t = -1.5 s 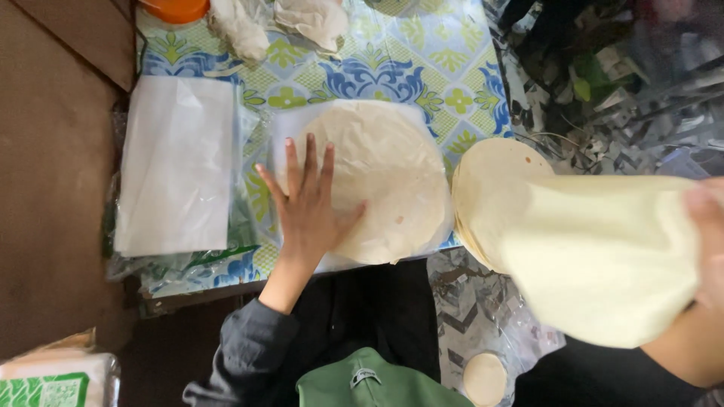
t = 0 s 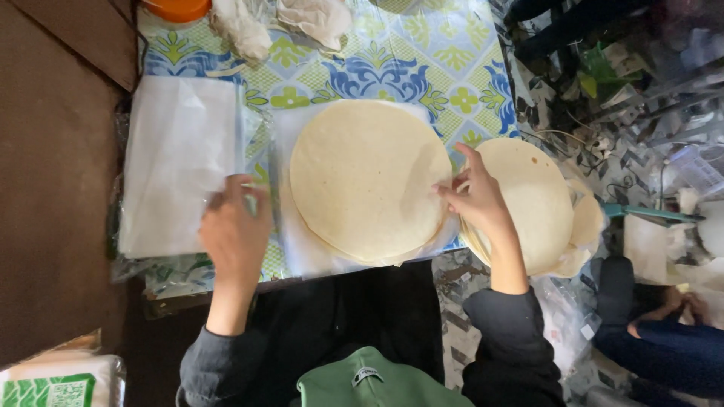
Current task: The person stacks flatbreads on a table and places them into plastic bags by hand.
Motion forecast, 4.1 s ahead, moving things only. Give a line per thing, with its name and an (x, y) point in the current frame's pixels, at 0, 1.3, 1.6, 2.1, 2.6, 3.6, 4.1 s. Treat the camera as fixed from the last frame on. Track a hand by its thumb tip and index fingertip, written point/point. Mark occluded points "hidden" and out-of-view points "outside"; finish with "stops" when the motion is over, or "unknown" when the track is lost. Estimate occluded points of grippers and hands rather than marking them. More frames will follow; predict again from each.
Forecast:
clear plastic sheet: (184, 167) (389, 160) (398, 191) (386, 186) (381, 180) (375, 188) (375, 180)
left hand: (276, 200)/(257, 187) (342, 221)/(336, 215) (313, 199)/(322, 197) (314, 178)/(327, 165) (324, 142)/(322, 152) (318, 209)/(304, 219) (371, 195)/(363, 159)
right hand: (435, 189)/(460, 145) (373, 221)/(369, 185) (439, 161)/(426, 156) (431, 183)/(435, 191) (441, 151)/(446, 172) (447, 206)/(442, 195) (407, 186)/(428, 150)

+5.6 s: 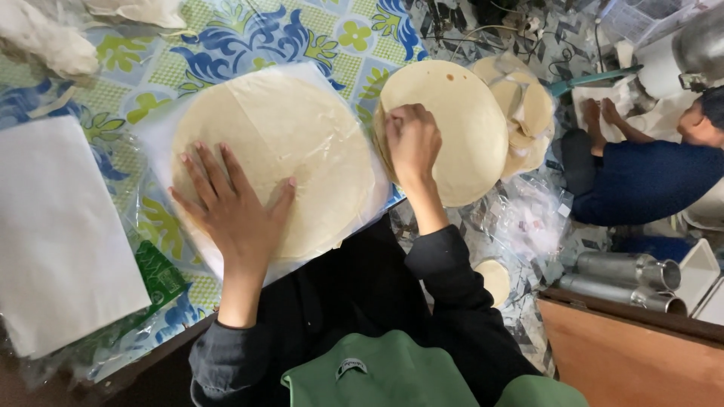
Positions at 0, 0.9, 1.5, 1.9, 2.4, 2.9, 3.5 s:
left hand: (291, 182)/(219, 146) (291, 182)/(220, 147) (291, 182)/(220, 146) (291, 180)/(220, 145) (373, 163)/(365, 122) (389, 157)/(381, 120) (388, 160)/(379, 127)
right hand: (393, 119)/(396, 117) (386, 118)/(392, 116) (392, 115)/(396, 113) (394, 101)/(398, 100) (389, 85)/(396, 84) (391, 80)/(401, 78) (492, 117)/(496, 121)

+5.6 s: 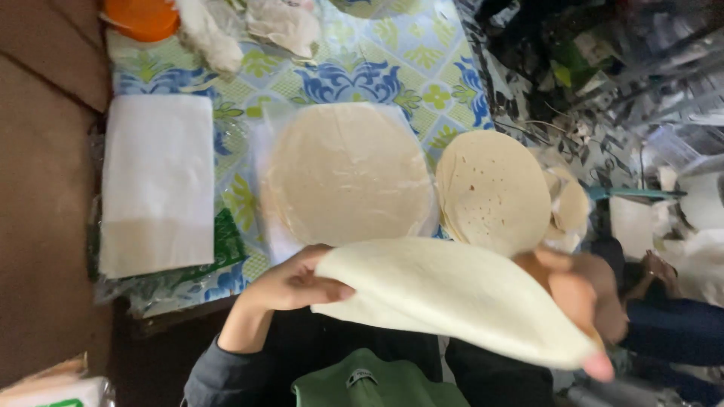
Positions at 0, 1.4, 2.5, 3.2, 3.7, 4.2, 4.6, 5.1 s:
round flatbread with one brown spot: (452, 294) (365, 188) stops
clear plastic sheet: (158, 184) (158, 184) (182, 190) (199, 188) (210, 189) (202, 189) (205, 189) (216, 192)
left hand: (346, 297)/(362, 272) (196, 215)/(138, 208) (194, 236)/(137, 219) (249, 219)/(231, 211) (290, 234)/(257, 214) (250, 231)/(240, 233) (247, 228)/(239, 225) (250, 224)/(253, 204)
right hand: (588, 358)/(605, 230) (404, 167)/(427, 130) (294, 200)/(291, 182) (253, 205)/(251, 186) (278, 200)/(268, 185) (271, 219)/(259, 189) (269, 221)/(253, 184) (274, 206)/(263, 162)

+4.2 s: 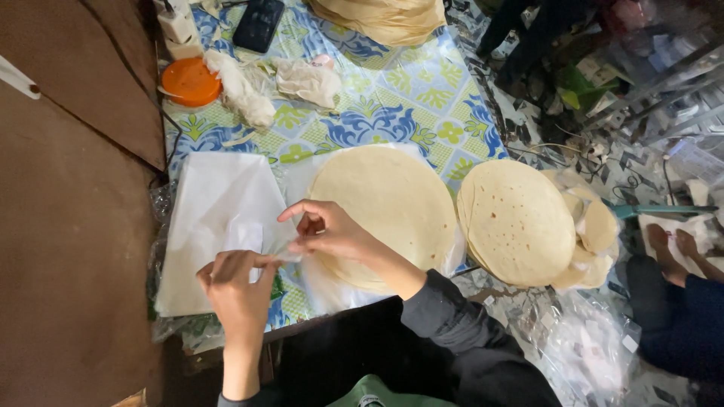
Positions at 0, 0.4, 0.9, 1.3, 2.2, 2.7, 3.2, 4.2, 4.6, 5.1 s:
clear plastic sheet: (228, 226) (231, 226) (240, 229) (353, 206) (372, 204) (368, 215) (369, 222) stops
left hand: (274, 263)/(265, 265) (271, 260)/(263, 258) (274, 256)/(275, 237) (238, 253)/(208, 241) (298, 210)/(292, 211) (299, 246)/(283, 239) (310, 279)/(311, 271) (316, 262)/(314, 250) (364, 203)/(354, 181) (371, 199)/(363, 172)
right hand: (293, 250)/(280, 223) (291, 252)/(274, 219) (295, 238)/(282, 197) (425, 175)/(412, 159) (438, 162)/(438, 156) (446, 221)/(439, 195) (455, 250)/(443, 227) (446, 249)/(441, 221) (377, 191)/(372, 167) (378, 186)/(372, 159)

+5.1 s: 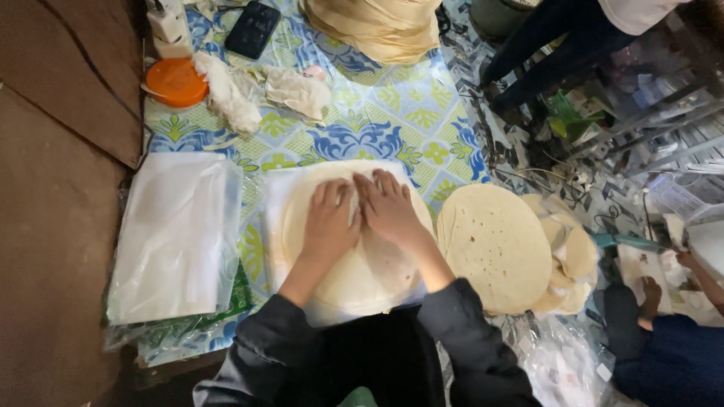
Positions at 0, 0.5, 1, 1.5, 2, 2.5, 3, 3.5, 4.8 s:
speckled round flatbread: (496, 248) (496, 248) (496, 248) (500, 246) (515, 245) (533, 251) (658, 308) (415, 227) (350, 232)
left hand: (359, 212)/(352, 185) (342, 183)/(316, 167) (339, 187)/(331, 171) (337, 188)/(331, 175) (344, 187)/(336, 176) (445, 266)/(452, 246) (447, 269)/(442, 255) (319, 204)/(309, 180) (294, 209)/(272, 219)
right hand: (367, 200)/(363, 172) (402, 179)/(406, 167) (464, 212)/(465, 206) (481, 219)/(479, 216) (555, 255)/(544, 241) (567, 251)/(554, 244) (712, 296)/outside (516, 183)/(501, 168) (408, 205)/(406, 189)

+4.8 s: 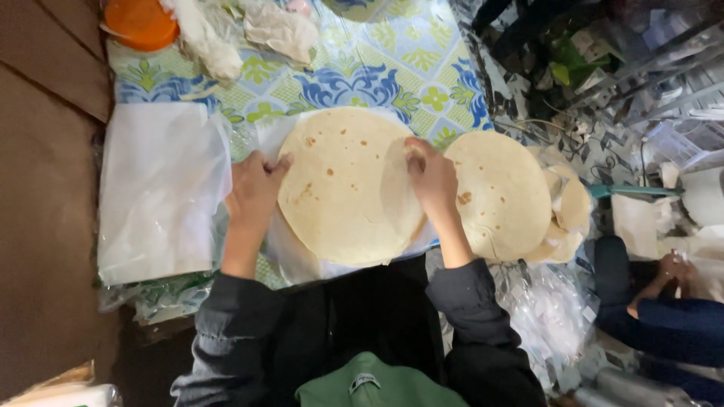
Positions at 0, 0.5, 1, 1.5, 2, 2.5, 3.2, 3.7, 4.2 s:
clear plastic sheet: (165, 192) (165, 192) (332, 219) (377, 192) (363, 189) (348, 190) (351, 193) (346, 187) (339, 187)
left hand: (290, 162)/(267, 172) (188, 190)/(148, 173) (377, 269)/(381, 255) (310, 230)/(315, 205) (314, 187)/(304, 171) (281, 176)/(278, 177) (316, 171)/(323, 157) (343, 168)/(279, 133) (333, 170)/(327, 130)
right hand: (411, 158)/(409, 140) (400, 186)/(416, 144) (364, 186)/(357, 149) (439, 215)/(459, 168) (427, 180)/(423, 131) (420, 161)/(421, 131) (414, 173)/(401, 140) (413, 161)/(427, 143) (370, 144)/(379, 116)

